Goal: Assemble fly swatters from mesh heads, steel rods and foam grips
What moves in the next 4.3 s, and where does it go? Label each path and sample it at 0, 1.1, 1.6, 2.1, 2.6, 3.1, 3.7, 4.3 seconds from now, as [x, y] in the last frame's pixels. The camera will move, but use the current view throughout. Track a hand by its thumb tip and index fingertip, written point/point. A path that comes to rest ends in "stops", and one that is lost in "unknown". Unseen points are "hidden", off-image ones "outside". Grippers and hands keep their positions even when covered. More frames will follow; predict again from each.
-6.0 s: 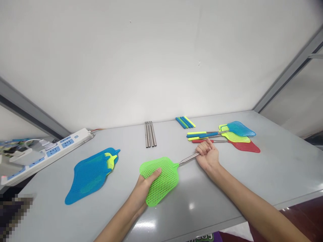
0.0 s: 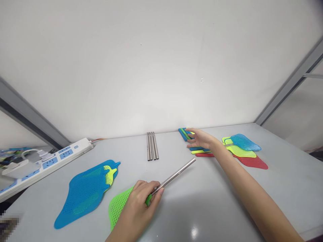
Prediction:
blue foam grip: [183, 135] [183, 135] [183, 135] [183, 135] [183, 135] [176, 139] [179, 138] [179, 138]
right hand: [188, 130]/[186, 129] [191, 126]/[189, 127] [192, 126]/[186, 127] [189, 130]/[187, 131] [187, 132]/[187, 133] [191, 127]/[191, 128] [197, 125]/[196, 126] [196, 127]/[194, 128]

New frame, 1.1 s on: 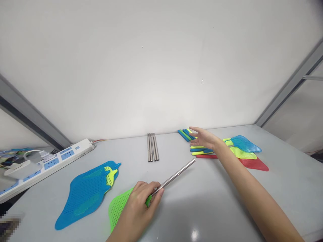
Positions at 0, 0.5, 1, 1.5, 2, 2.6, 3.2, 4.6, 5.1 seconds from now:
blue foam grip: [183, 136] [183, 136] [183, 136] [183, 136] [177, 140] [180, 139] stops
right hand: [192, 127]/[189, 128] [192, 127]/[187, 129] [189, 131]/[188, 133] [188, 133]/[187, 134] [192, 129]/[191, 129] [197, 126]/[197, 127] [196, 129]/[195, 129] [185, 135]/[184, 135] [186, 132]/[184, 132]

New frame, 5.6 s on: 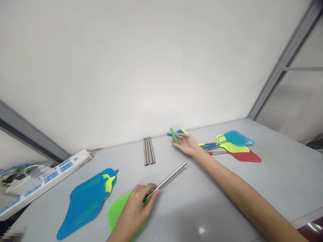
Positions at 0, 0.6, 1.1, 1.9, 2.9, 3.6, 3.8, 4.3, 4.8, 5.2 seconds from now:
green mesh swatter head with steel rod: [121, 208] [122, 212] [118, 214] stops
green foam grip: [174, 136] [186, 139] [186, 153] [189, 155] [190, 157] [190, 157] [190, 157] [190, 157] [187, 160] [185, 164]
right hand: [180, 135]/[181, 134] [190, 143]/[189, 136] [190, 153]/[188, 148] [192, 154]/[190, 149] [192, 152]/[191, 147] [193, 153]/[191, 147] [193, 153]/[190, 147] [194, 154]/[191, 147] [199, 150]/[195, 147] [201, 148]/[197, 145]

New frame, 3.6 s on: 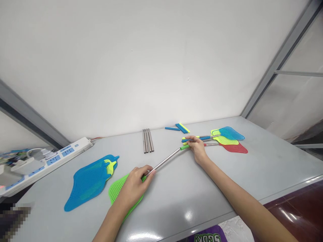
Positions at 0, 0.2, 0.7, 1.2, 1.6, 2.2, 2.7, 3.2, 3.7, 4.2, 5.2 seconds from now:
green mesh swatter head with steel rod: [121, 189] [121, 189] [121, 190] [120, 190] [121, 189] [125, 187] [124, 187] [124, 187] [125, 187] [125, 187] [126, 198]
green foam grip: [186, 147] [185, 147] [185, 147] [183, 149] [181, 152] [186, 158] [183, 161] [184, 161] [185, 162] [185, 162] [183, 168]
left hand: [155, 172]/[155, 175] [155, 172]/[155, 174] [155, 172]/[155, 175] [155, 173]/[156, 176] [156, 173]/[157, 177] [160, 177]/[161, 179] [159, 177]/[160, 181] [160, 177]/[160, 181] [161, 177]/[161, 181] [161, 178]/[161, 181] [161, 183]/[160, 191]
right hand: [188, 143]/[186, 138] [188, 143]/[186, 138] [189, 144]/[186, 138] [194, 140]/[190, 137] [196, 138]/[193, 135] [194, 136]/[189, 134] [199, 133]/[193, 131] [193, 136]/[188, 135] [191, 138]/[185, 137] [191, 138]/[186, 136] [183, 144]/[176, 146]

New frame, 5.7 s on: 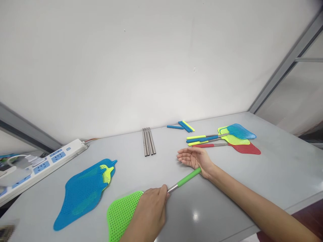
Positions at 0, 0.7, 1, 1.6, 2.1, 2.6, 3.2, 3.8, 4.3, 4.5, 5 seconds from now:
green mesh swatter head with steel rod: [125, 213] [125, 216] [125, 217] [137, 196] [144, 194] [144, 200] [135, 186] [136, 193] [137, 201] [137, 204] [139, 204]
green foam grip: [189, 177] [187, 180] [187, 177] [187, 165] [192, 164] [193, 170] [187, 164] [187, 167] [192, 170] stops
left hand: [166, 195]/[167, 203] [167, 197]/[169, 203] [168, 193]/[168, 202] [175, 176]/[174, 181] [180, 177]/[177, 184] [182, 181]/[180, 191] [173, 171]/[171, 177] [178, 174]/[175, 179] [181, 178]/[178, 185] [182, 178]/[178, 190] [181, 176]/[178, 191]
right hand: [188, 149]/[180, 152] [186, 152]/[178, 153] [187, 149]/[181, 148] [195, 146]/[202, 154] [203, 145]/[208, 157] [206, 149]/[209, 163] [195, 149]/[200, 161] [196, 149]/[202, 162] [198, 151]/[205, 165] stops

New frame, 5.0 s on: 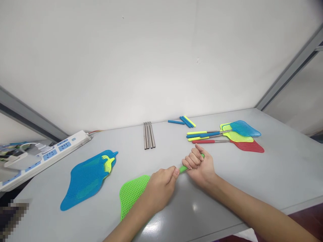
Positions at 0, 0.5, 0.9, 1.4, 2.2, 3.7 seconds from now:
green mesh swatter head with steel rod: [135, 194] [137, 189] [137, 193] [137, 190] [174, 173] [167, 169]
green foam grip: [190, 165] [191, 156] [190, 157] [191, 158] [212, 142] [201, 140]
left hand: [177, 170]/[174, 184] [177, 166]/[174, 179] [178, 168]/[174, 180] [180, 168]/[177, 178] [172, 162]/[175, 160] [163, 158]/[167, 157]
right hand: [197, 145]/[203, 160] [204, 141]/[198, 154] [204, 143]/[199, 155] [198, 146]/[198, 157] [217, 132]/[219, 140] [213, 127]/[206, 136]

